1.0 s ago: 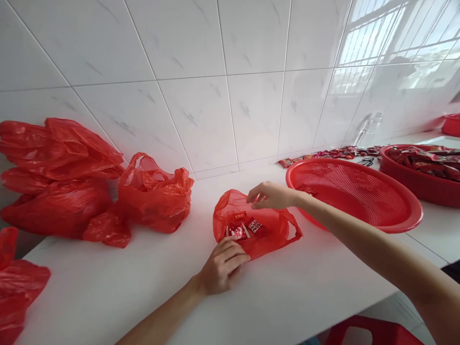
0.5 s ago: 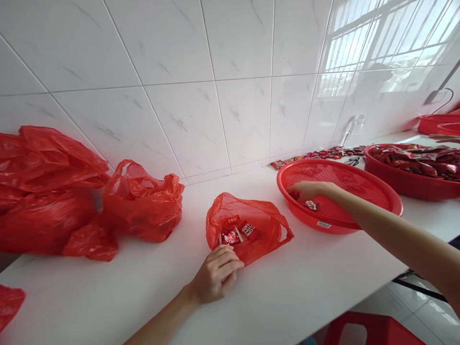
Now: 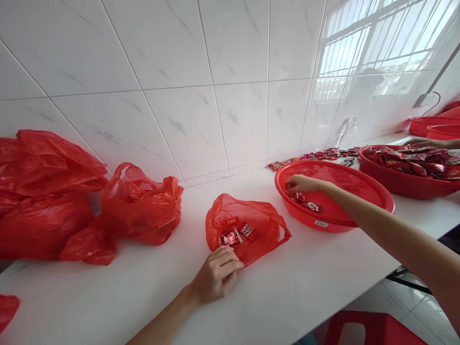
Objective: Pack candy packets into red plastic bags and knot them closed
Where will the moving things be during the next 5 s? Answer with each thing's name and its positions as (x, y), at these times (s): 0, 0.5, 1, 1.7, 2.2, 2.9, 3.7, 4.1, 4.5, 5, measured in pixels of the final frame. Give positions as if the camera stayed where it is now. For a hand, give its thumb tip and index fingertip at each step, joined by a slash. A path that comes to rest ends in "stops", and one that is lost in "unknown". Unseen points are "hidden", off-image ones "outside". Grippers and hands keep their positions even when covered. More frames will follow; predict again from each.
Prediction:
red and white cartoon candy packet: (229, 239) (229, 239) (229, 239) (237, 240) (239, 238) (236, 246) (242, 233) (236, 233) (250, 214) (241, 225)
left hand: (231, 266)/(243, 271) (234, 271)/(245, 273) (227, 259)/(236, 249) (229, 252)/(227, 230) (228, 248)/(225, 230) (229, 242)/(233, 237) (230, 242)/(236, 252) (232, 241)/(235, 253) (229, 258)/(234, 253) (217, 241)/(224, 239)
right hand: (283, 193)/(293, 192) (244, 215)/(246, 216) (238, 254)/(225, 235) (244, 238)/(239, 227) (243, 243)/(231, 227) (239, 241)/(242, 244) (247, 224)/(252, 229) (242, 239)/(242, 237) (254, 214)/(255, 217) (253, 221)/(247, 214)

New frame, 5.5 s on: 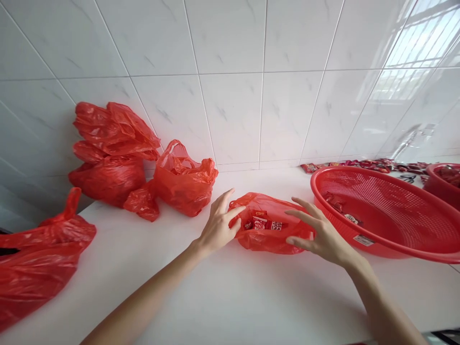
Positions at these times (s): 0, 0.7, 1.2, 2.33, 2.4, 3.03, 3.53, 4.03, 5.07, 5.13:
red plastic bag: (270, 224) (274, 212) (260, 219) (264, 215) (263, 214) (271, 209) (274, 203) (268, 206) (273, 204) (274, 204)
left hand: (237, 216)/(246, 208) (217, 181)/(223, 175) (252, 153)/(257, 151) (271, 138)/(264, 150) (274, 141)/(267, 153) (232, 167)/(226, 146) (249, 181)/(245, 194) (242, 178)/(234, 187) (233, 206)/(238, 183) (237, 197)/(237, 172)
right hand: (287, 237)/(283, 214) (345, 170)/(332, 177) (299, 154)/(293, 150) (275, 206)/(276, 202) (274, 203)/(271, 189) (299, 175)/(291, 182) (306, 177)/(302, 182) (293, 185)/(290, 190) (304, 180)/(297, 186) (303, 181)/(295, 188)

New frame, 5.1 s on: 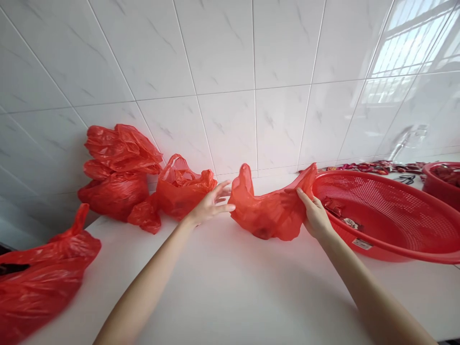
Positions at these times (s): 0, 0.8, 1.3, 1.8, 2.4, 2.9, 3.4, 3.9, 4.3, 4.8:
red plastic bag: (270, 211) (280, 218) (277, 222) (273, 231) (271, 234) (267, 239) (266, 239) (265, 226) (257, 209) (265, 215)
left hand: (235, 206)/(235, 182) (234, 163)/(245, 172) (239, 189)/(233, 202) (269, 186)/(274, 192) (277, 192)/(270, 177) (277, 202)/(256, 221) (270, 197)/(269, 211) (251, 195)/(251, 196) (241, 194)/(237, 194) (274, 205)/(273, 192)
right hand: (297, 188)/(291, 194) (324, 179)/(304, 177) (322, 178)/(304, 179) (284, 184)/(277, 202) (269, 211)/(276, 216) (280, 214)/(272, 209) (279, 209)/(274, 204) (293, 200)/(295, 206) (307, 189)/(306, 197) (294, 200)/(294, 204)

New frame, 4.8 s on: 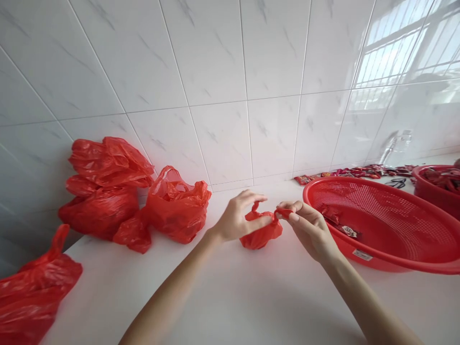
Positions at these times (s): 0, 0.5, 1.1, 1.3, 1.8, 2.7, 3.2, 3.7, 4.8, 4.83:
red plastic bag: (261, 230) (275, 243) (268, 260) (266, 254) (266, 255) (267, 244) (264, 246) (266, 255) (157, 273) (140, 272)
left hand: (270, 219)/(269, 204) (282, 204)/(281, 216) (273, 197)/(270, 209) (274, 197)/(268, 210) (269, 206)/(271, 210) (255, 192)/(257, 204) (252, 190)/(251, 198) (275, 199)/(279, 210) (129, 191)/(116, 209) (108, 195)/(94, 214)
right hand: (291, 213)/(291, 217) (269, 229)/(264, 205) (255, 246)/(255, 240) (261, 233)/(259, 234) (265, 226)/(259, 230) (276, 219)/(265, 216) (272, 221)/(263, 230) (261, 233)/(260, 235) (264, 241)/(262, 232) (264, 241)/(262, 233)

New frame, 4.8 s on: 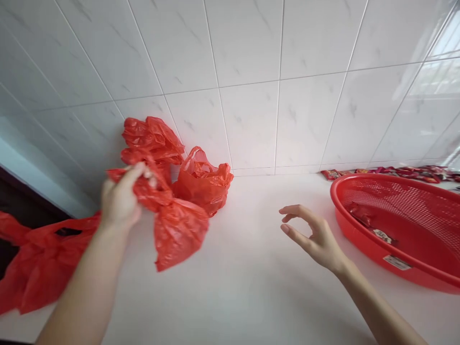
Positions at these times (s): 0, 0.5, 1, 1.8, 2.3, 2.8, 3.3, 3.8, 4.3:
red plastic bag: (177, 226) (129, 228) stops
red plastic bag: hidden hidden hidden (207, 148) (275, 201) (288, 212) (288, 212) (280, 210) (275, 206)
left hand: (152, 162)/(142, 177) (143, 206)/(140, 203) (167, 207)/(166, 207) (206, 152)/(206, 158) (279, 202)/(289, 205) (274, 205)/(277, 214) (264, 197)/(261, 187) (268, 184)/(266, 189) (256, 181)/(259, 172)
right hand: (282, 225)/(280, 217) (282, 222)/(281, 223) (288, 233)/(286, 236) (286, 243)/(281, 246) (296, 233)/(298, 205) (304, 221)/(305, 227) (304, 221)/(306, 216) (299, 229)/(290, 225) (298, 222)/(290, 225)

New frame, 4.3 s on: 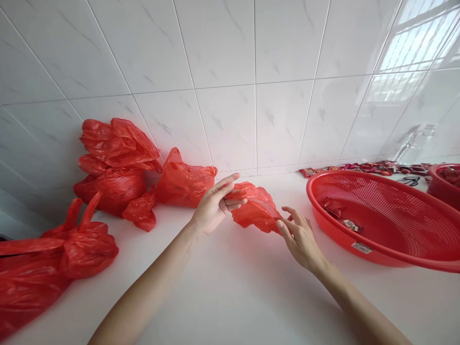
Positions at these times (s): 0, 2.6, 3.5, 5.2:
red plastic bag: (256, 208) (259, 230) (260, 236) (262, 243)
left hand: (236, 184)/(239, 175) (231, 250)/(224, 248) (227, 247)/(232, 241) (246, 243)/(243, 244)
right hand: (279, 221)/(272, 225) (279, 244)/(280, 241) (304, 251)/(289, 247) (278, 255)/(263, 230)

